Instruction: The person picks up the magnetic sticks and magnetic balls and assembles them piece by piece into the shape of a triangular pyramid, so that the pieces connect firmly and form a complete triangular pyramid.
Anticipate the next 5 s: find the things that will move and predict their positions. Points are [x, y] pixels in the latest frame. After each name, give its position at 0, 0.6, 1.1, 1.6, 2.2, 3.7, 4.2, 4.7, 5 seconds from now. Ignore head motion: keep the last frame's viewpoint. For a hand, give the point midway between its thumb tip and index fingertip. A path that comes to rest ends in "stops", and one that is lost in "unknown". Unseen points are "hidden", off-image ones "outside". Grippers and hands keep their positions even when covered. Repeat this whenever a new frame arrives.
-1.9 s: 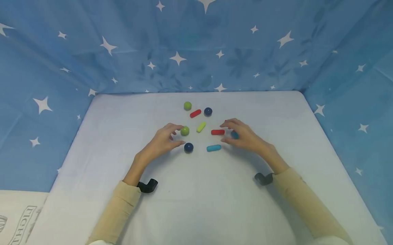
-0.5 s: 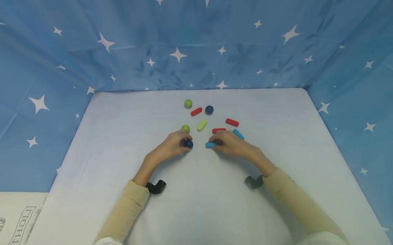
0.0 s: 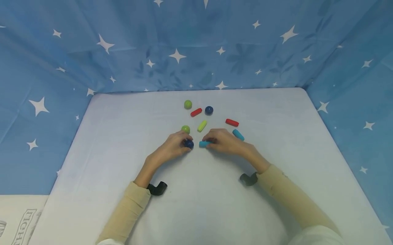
dark blue magnetic ball: [209, 110] [209, 110] [209, 110] [209, 110] [209, 110] [211, 114] [212, 124] [215, 136] [212, 144]
right hand: [207, 145] [203, 145] [209, 140] [213, 124] [216, 111] [214, 113] [215, 124] [218, 137] [214, 145]

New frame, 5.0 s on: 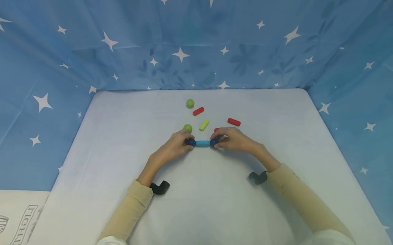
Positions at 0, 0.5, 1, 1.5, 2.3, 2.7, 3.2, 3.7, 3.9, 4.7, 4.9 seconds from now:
light blue magnetic stick: [203, 144] [202, 145] [200, 148] [197, 151] stops
dark blue magnetic ball: [214, 143] [214, 148] [209, 155] [205, 160] stops
red magnetic stick: [217, 129] [217, 129] [217, 129] [217, 129] [220, 133] [210, 136] [202, 142] stops
right hand: [217, 144] [216, 149] [211, 157] [206, 161] [223, 134] [212, 138] [204, 143] [202, 145] [203, 144] [194, 129] [190, 130]

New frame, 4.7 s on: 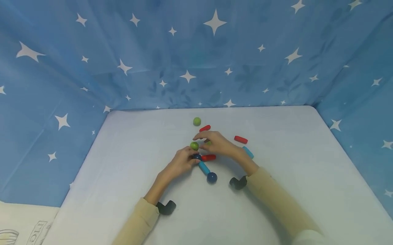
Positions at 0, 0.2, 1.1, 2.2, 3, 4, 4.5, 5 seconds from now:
dark blue magnetic ball: [212, 178] [212, 178] [213, 177] [212, 175] [215, 173] [215, 173] [217, 172] [222, 171]
green magnetic ball: [194, 146] [194, 146] [201, 141] [220, 153] [218, 151] [219, 150] stops
light blue magnetic stick: [248, 152] [248, 152] [248, 152] [248, 152] [248, 152] [248, 152] [243, 148] [232, 153]
right hand: [200, 144] [196, 145] [202, 143] [222, 153] [220, 152] [246, 145] [243, 150] [233, 153]

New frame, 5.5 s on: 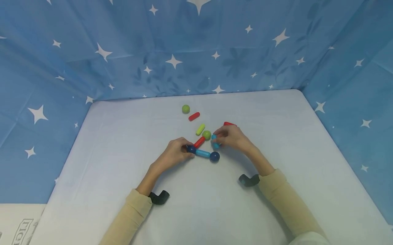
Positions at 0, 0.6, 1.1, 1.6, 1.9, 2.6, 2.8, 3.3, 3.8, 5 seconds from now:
dark blue magnetic ball: [192, 150] [193, 150] [194, 152] [194, 154] [195, 159] [193, 155] [193, 155] [194, 153] [198, 149] [196, 146]
light blue magnetic stick: [203, 154] [204, 154] [205, 153] [206, 155] [207, 159] [206, 157] [206, 156] [206, 155] [210, 152] [208, 146]
dark blue magnetic ball: [214, 157] [215, 158] [217, 154] [217, 154] [218, 157] [217, 157] [218, 157] [219, 156] [222, 149] [220, 144]
light blue magnetic stick: [215, 142] [210, 146] [211, 144] [211, 144] [210, 149] [211, 147] [211, 146] [212, 145] [216, 143] [213, 137]
left hand: [196, 151] [197, 152] [198, 153] [200, 153] [202, 155] [200, 154] [200, 154] [202, 154] [206, 149] [199, 131]

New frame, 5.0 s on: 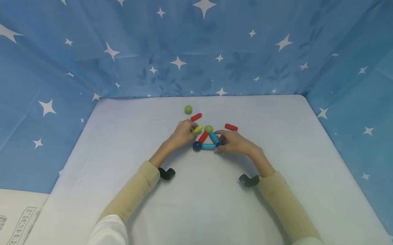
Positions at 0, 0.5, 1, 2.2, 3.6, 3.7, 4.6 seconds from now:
yellow-green magnetic stick: [197, 129] [200, 137] [196, 138] stops
red magnetic stick: [196, 117] [196, 117] [196, 117] [196, 117] [204, 120] [204, 120] [203, 130]
left hand: [201, 131] [204, 137] [200, 141] [197, 143] stops
right hand: [217, 143] [217, 142] [214, 141] [202, 118] [205, 121] [206, 123] [207, 130]

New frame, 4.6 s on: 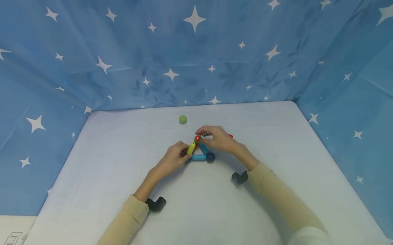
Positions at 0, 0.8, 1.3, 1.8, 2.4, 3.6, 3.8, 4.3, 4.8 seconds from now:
red magnetic stick: [230, 135] [225, 133] [219, 132] [210, 137] [203, 147] stops
green magnetic ball: [182, 119] [182, 119] [182, 119] [182, 119] [182, 119] [182, 119] [182, 119] [185, 126] [195, 136]
left hand: [194, 154] [194, 154] [193, 155] [192, 152] [192, 153] [184, 117] [186, 118] [189, 127] [199, 138]
right hand: [201, 138] [226, 134] [221, 133] [213, 137] [206, 146] [206, 149] [209, 152] stops

